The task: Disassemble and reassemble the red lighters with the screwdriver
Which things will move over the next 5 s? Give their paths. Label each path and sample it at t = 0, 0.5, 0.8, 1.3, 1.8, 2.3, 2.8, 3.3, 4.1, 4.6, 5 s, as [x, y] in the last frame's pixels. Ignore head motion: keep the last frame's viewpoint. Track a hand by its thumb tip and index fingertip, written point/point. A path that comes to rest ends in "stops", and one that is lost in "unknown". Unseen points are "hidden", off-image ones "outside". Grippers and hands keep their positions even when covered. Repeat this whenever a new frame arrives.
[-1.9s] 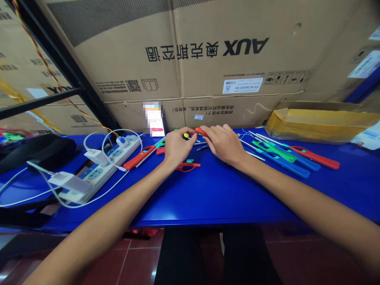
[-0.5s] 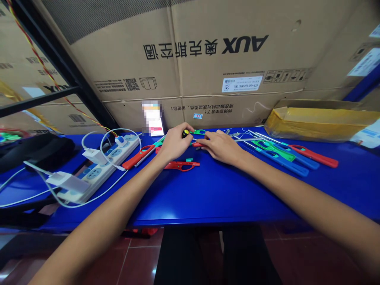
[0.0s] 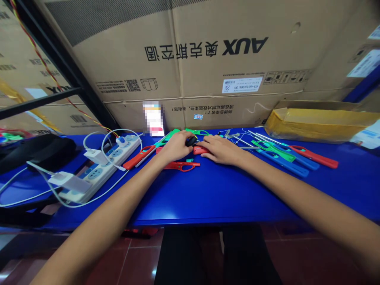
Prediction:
black and yellow screwdriver: [191, 141] [180, 124] [180, 118] [181, 119] [183, 120] [182, 132] [182, 130] [189, 136] [180, 126] [179, 127] [178, 131]
red lighter with teal trigger: [202, 150] [209, 138] [213, 138] [212, 137] [213, 135] [214, 135] [212, 138] stops
left hand: [191, 147]/[196, 141] [185, 122]/[184, 118] [177, 112]/[170, 113] [180, 114]/[173, 115] [182, 114]/[173, 117] [186, 126]/[184, 128] [189, 130]/[187, 131] [190, 135]/[187, 138] [185, 126]/[180, 128] [185, 126]/[181, 128] [187, 129]/[180, 132]
right hand: [201, 153]/[198, 147] [211, 144]/[206, 140] [213, 141]/[211, 139] [212, 142]/[210, 139] [213, 140]/[212, 136] [214, 140]/[214, 137] [211, 144]/[207, 139] [203, 147]/[202, 132] [204, 144]/[207, 136] [205, 143]/[206, 136] [207, 142]/[209, 136]

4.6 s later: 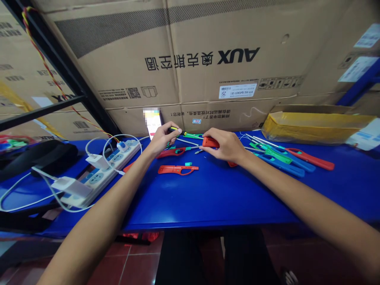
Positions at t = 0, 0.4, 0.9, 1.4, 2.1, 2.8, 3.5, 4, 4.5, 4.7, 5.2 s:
black and yellow screwdriver: [178, 131] [177, 136] [183, 140] [186, 145] [187, 145] [190, 139] [191, 141] [189, 141] [186, 139] [186, 139] [174, 134]
red lighter with teal trigger: [210, 143] [212, 142] [212, 140] [211, 143] [210, 143] [205, 148] [206, 148] [203, 147] [201, 146] [201, 144] [194, 140]
left hand: [183, 131]/[179, 132] [186, 134]/[179, 137] [191, 143]/[187, 146] [194, 144]/[188, 155] [191, 144]/[186, 154] [202, 142]/[199, 148] [204, 145]/[193, 156] [198, 146]/[190, 152] [195, 145]/[193, 153] [194, 145]/[193, 153] [184, 137]/[183, 146]
right hand: [202, 147]/[204, 140] [205, 146]/[207, 140] [204, 144]/[206, 136] [200, 150]/[204, 138] [200, 149]/[206, 137] [199, 152]/[200, 144] [196, 153]/[200, 147] [199, 152]/[201, 147] [201, 150]/[204, 144] [201, 149]/[203, 142] [209, 148]/[206, 143]

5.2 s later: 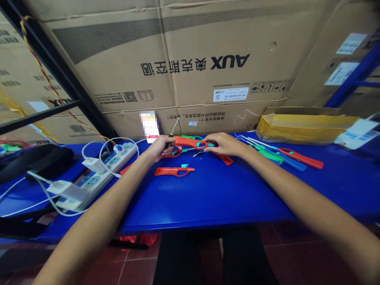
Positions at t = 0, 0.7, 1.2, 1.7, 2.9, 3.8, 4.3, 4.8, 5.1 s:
black and yellow screwdriver: [170, 137] [167, 135] [171, 137] [182, 150] hidden hidden hidden hidden hidden
red lighter with teal trigger: [190, 142] [186, 142] [196, 133] [195, 135] [193, 159] [194, 161] [190, 159] [192, 157] [193, 158]
left hand: [180, 139]/[179, 148] [181, 136]/[175, 142] [175, 133]/[177, 143] [189, 154]/[183, 153] [193, 161]/[190, 161] [194, 161]/[193, 163] [186, 158]/[184, 160] [189, 159]/[189, 159] [190, 160]/[189, 160]
right hand: [205, 149]/[202, 145] [200, 147]/[203, 145] [209, 140]/[212, 139] [210, 139]/[211, 139] [199, 159]/[201, 159] [202, 160]/[201, 160] [207, 158]/[211, 158] [204, 156]/[206, 158] [200, 160]/[203, 159]

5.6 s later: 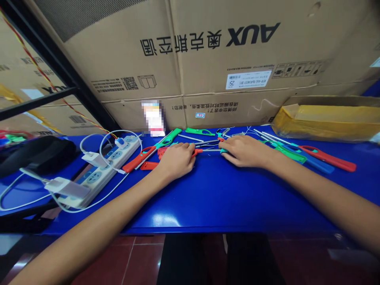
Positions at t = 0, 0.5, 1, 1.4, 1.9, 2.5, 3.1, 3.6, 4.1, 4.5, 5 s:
red lighter with teal trigger: [195, 152] [197, 156] [196, 151] [199, 151] [198, 150] [200, 142] [199, 132] [201, 130] [198, 138] stops
left hand: [193, 156]/[191, 154] [197, 162]/[198, 154] [195, 160]/[193, 152] [200, 163]/[195, 154] [196, 161]/[191, 153] [197, 154]/[194, 145] [203, 161]/[200, 150] [195, 145]/[197, 144] [190, 139]/[183, 137] [191, 140]/[183, 138] [193, 141]/[186, 134]
right hand: [222, 154]/[222, 151] [214, 152]/[214, 154] [218, 149]/[217, 151] [219, 148]/[219, 151] [221, 146]/[219, 149] [223, 142]/[218, 143] [221, 138]/[216, 140] [221, 136]/[217, 136] [218, 142]/[224, 149] [219, 143]/[224, 150] [216, 147]/[220, 151]

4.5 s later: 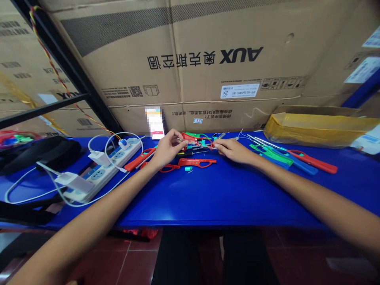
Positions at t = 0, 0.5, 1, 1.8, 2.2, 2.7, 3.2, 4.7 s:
red lighter with teal trigger: [195, 141] [195, 141] [196, 142] [196, 145] [197, 146] [200, 151] [198, 151] [193, 151]
left hand: [189, 142]/[181, 140] [190, 142]/[184, 136] [191, 146]/[187, 140] [192, 148]/[193, 145] [190, 146]/[191, 143] [191, 151]/[193, 149] [191, 152]/[191, 154] [190, 152]/[191, 148]
right hand: [214, 145]/[219, 151] [211, 149]/[215, 152] [212, 149]/[215, 151] [212, 150]/[214, 151] [212, 150]/[212, 148] [210, 153]/[212, 153] [210, 153]/[211, 153] [210, 154]/[213, 158]

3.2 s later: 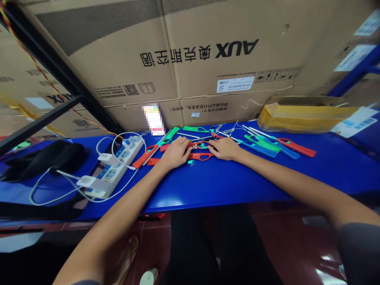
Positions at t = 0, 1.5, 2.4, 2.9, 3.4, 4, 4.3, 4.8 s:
red lighter with teal trigger: [198, 145] [193, 145] [188, 143] [188, 142] [189, 141] [191, 141] stops
left hand: [192, 147]/[192, 148] [191, 147]/[191, 143] [185, 141]/[184, 139] [186, 141]/[184, 139] [186, 142]/[185, 138] stops
right hand: [208, 146]/[209, 145] [209, 147]/[211, 150] [200, 146]/[200, 142] [201, 145]/[199, 142] [203, 144]/[200, 143] [202, 142]/[200, 143] [203, 140]/[200, 140] [205, 138]/[200, 139]

